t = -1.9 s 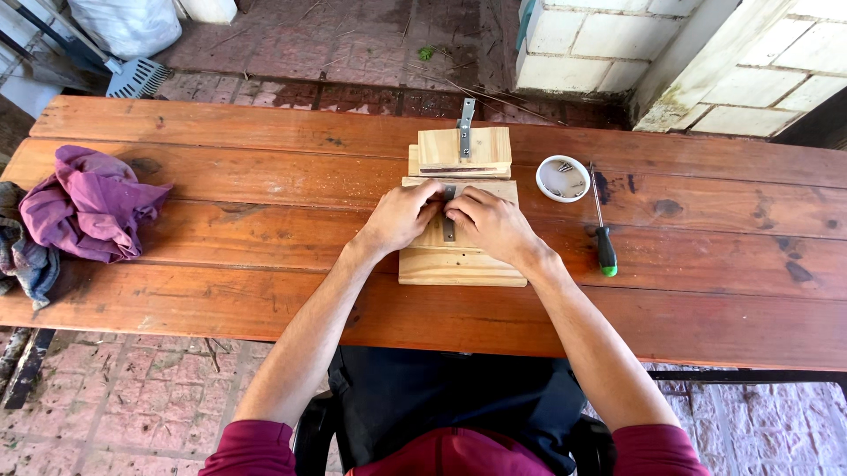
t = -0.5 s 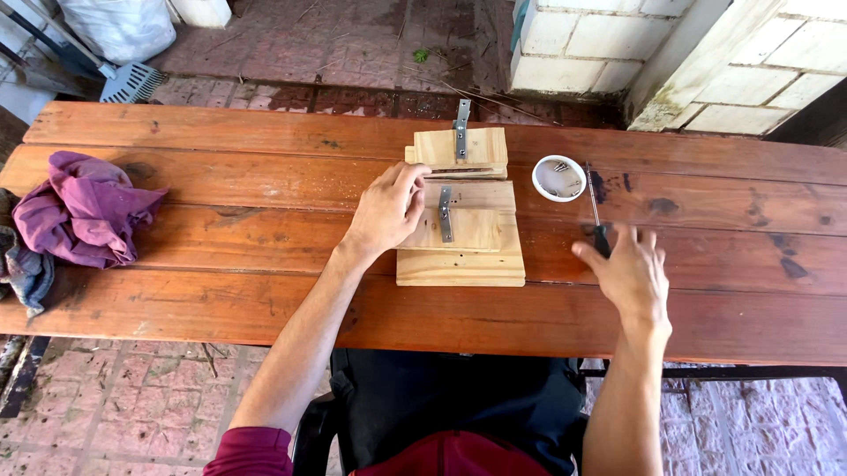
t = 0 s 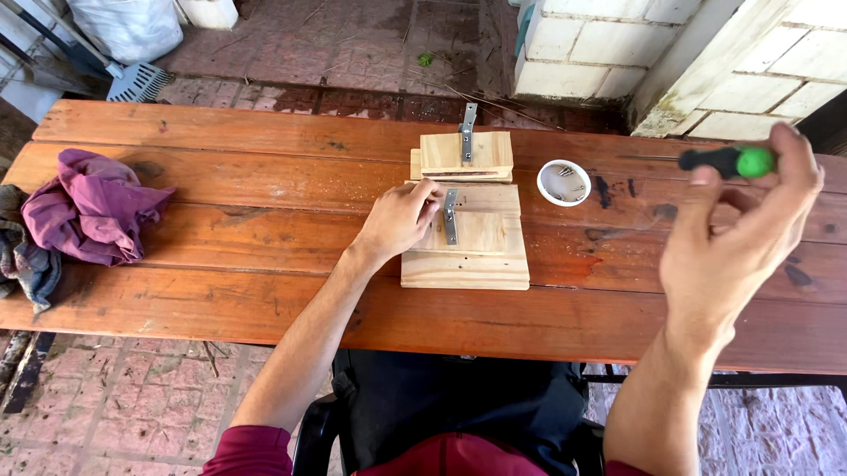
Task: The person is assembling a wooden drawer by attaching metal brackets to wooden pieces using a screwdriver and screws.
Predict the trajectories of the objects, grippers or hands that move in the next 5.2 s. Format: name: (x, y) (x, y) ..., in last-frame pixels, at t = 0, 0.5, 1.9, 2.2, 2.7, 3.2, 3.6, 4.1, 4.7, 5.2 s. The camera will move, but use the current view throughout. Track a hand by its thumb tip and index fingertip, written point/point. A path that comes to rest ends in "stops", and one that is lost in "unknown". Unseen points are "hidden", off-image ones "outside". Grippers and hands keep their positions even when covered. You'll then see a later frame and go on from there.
green and black screwdriver: (691, 160) (488, 181) (473, 155) (461, 162) (454, 166) (459, 164) (462, 180) (462, 172) (455, 192) (463, 190)
left hand: (430, 204)/(437, 196) (436, 209)/(438, 201) (435, 207)/(439, 199) (426, 195)/(434, 187) (460, 215)/(457, 211) stops
right hand: (718, 161)/(780, 130) (505, 175)/(515, 125) (482, 137)/(495, 122) (421, 118)/(500, 131) (408, 142)/(468, 126) (471, 165)/(470, 152) (454, 167)/(482, 152) (481, 162)/(485, 152) (459, 179)/(463, 157) (472, 177)/(481, 156)

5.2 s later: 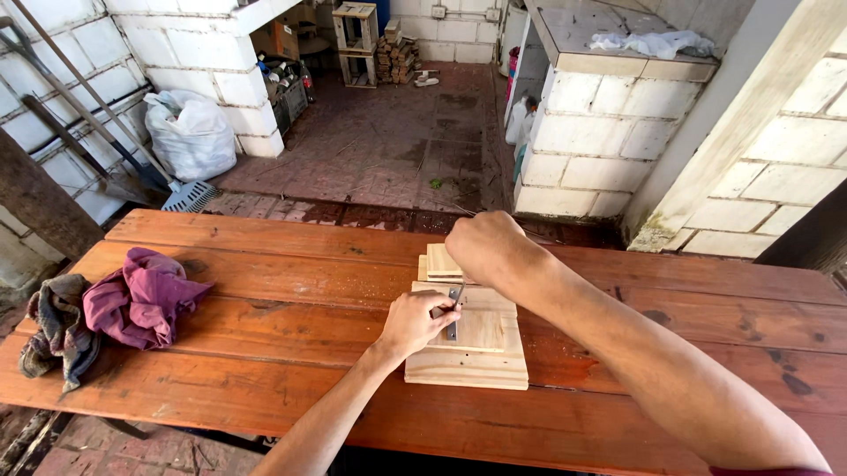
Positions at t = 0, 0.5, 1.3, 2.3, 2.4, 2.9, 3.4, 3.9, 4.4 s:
green and black screwdriver: (462, 290) (454, 288) (439, 279) (439, 263) (437, 260) (422, 271) (582, 303) (567, 317) (567, 317)
left hand: (457, 316)/(456, 308) (456, 318)/(458, 306) (457, 312)/(454, 309) (457, 310)/(456, 306) (456, 311)/(456, 306) (443, 311)/(448, 306) (436, 310)/(423, 314) stops
right hand: (469, 278)/(476, 260) (473, 279)/(483, 263) (460, 279)/(461, 255) (455, 264)/(468, 252) (466, 273)/(469, 259) (497, 289)/(508, 293) (595, 334)/(607, 320) (551, 278)/(560, 276) (555, 288)/(554, 287)

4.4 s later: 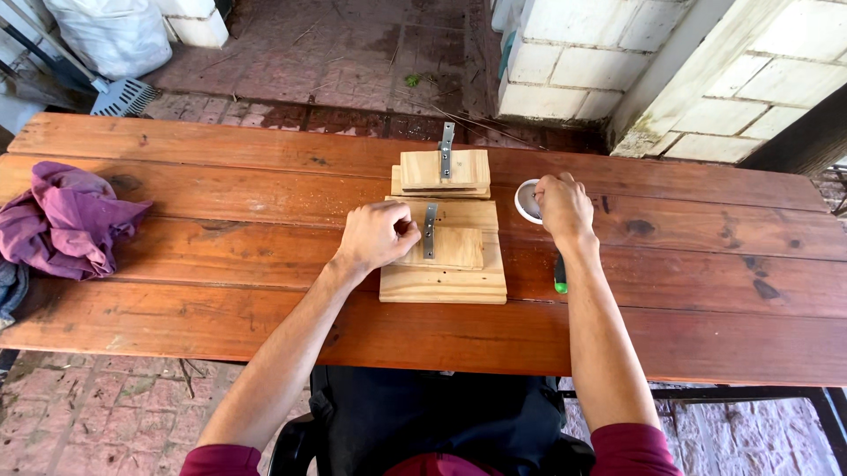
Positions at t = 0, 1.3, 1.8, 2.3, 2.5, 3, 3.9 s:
left hand: (414, 226)/(399, 231) (424, 229)/(430, 214) stops
right hand: (539, 200)/(538, 198) (429, 256)/(429, 250) (432, 260)/(432, 244) (421, 259)/(423, 245) (420, 260)/(427, 249) (420, 259)/(426, 246) (491, 217)/(499, 205)

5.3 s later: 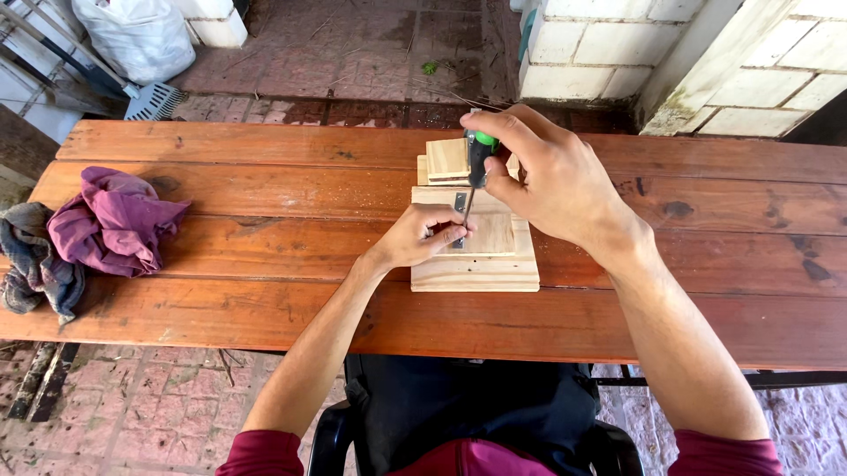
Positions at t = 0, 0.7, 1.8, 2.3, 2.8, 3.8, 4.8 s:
green and black screwdriver: (476, 176) (456, 187) (467, 186) (451, 195) (468, 188) (459, 171) (467, 184)
right hand: (495, 160)/(468, 120) (438, 183)/(464, 156) (437, 174)/(497, 154) (420, 166)/(418, 187) (458, 165)/(443, 148) (444, 212)/(444, 205) (459, 198)/(460, 176)

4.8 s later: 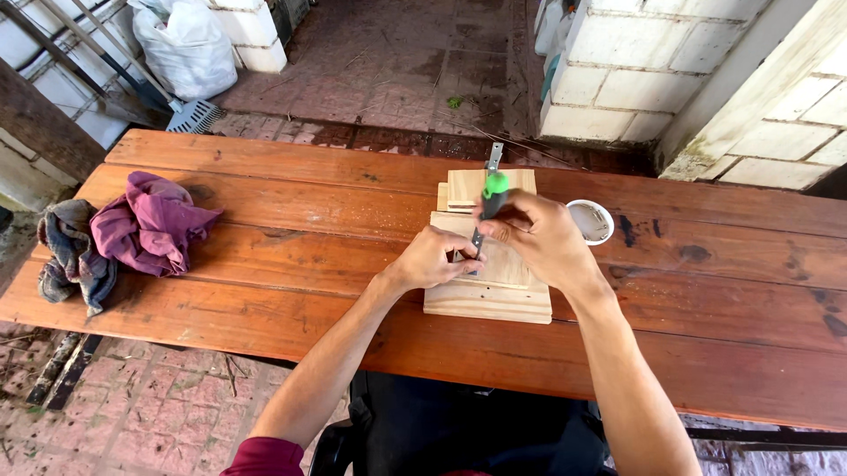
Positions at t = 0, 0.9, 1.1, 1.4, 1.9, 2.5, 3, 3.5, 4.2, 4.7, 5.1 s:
green and black screwdriver: (487, 214) (502, 203) (511, 206) (507, 212) (503, 198) (496, 188) (487, 201) (459, 206) (483, 214) (481, 215) (492, 222)
left hand: (484, 266)/(481, 258) (480, 270)/(481, 260) (481, 271)/(482, 262) (479, 271)/(483, 263) (482, 270)/(480, 262) (474, 245)/(480, 235) (478, 249)/(479, 247) stops
right hand: (478, 227)/(480, 207) (476, 213)/(499, 196) (481, 214)/(488, 197) (496, 219)/(491, 181) (479, 199)/(493, 186) (493, 181)/(516, 120) (498, 190)/(471, 151) (456, 190)/(467, 174) (481, 202)/(486, 185) (524, 185)/(504, 182) (511, 191)/(524, 191)

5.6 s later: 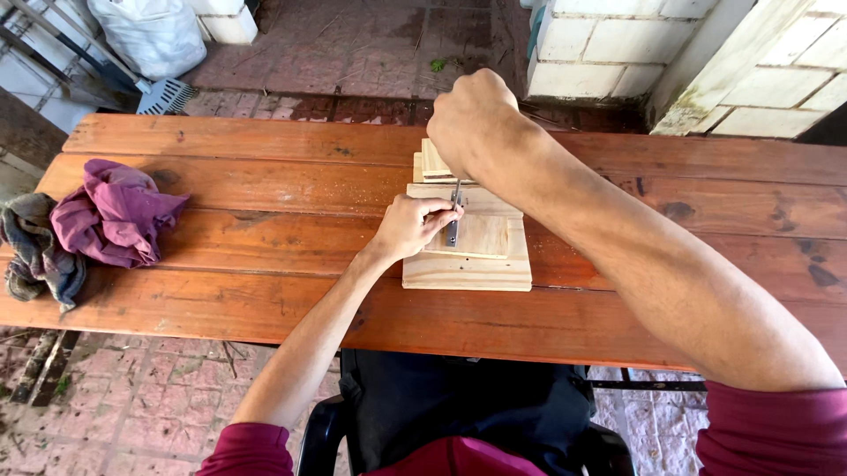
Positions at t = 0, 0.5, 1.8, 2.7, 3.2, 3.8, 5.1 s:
green and black screwdriver: (458, 186) (462, 191) (464, 206) (459, 207) (464, 211) (461, 213) (584, 180)
left hand: (457, 216)/(460, 212) (459, 219)/(458, 213) (462, 240)/(456, 235) (462, 240)/(463, 235) (462, 238)/(465, 234) (463, 237)/(466, 234) (450, 214)/(451, 209)
right hand: (459, 144)/(473, 153) (476, 184)/(494, 156) (494, 167)/(493, 182) (463, 184)/(469, 177) (485, 174)/(484, 176) (448, 216)/(453, 168) (591, 195)/(588, 194)

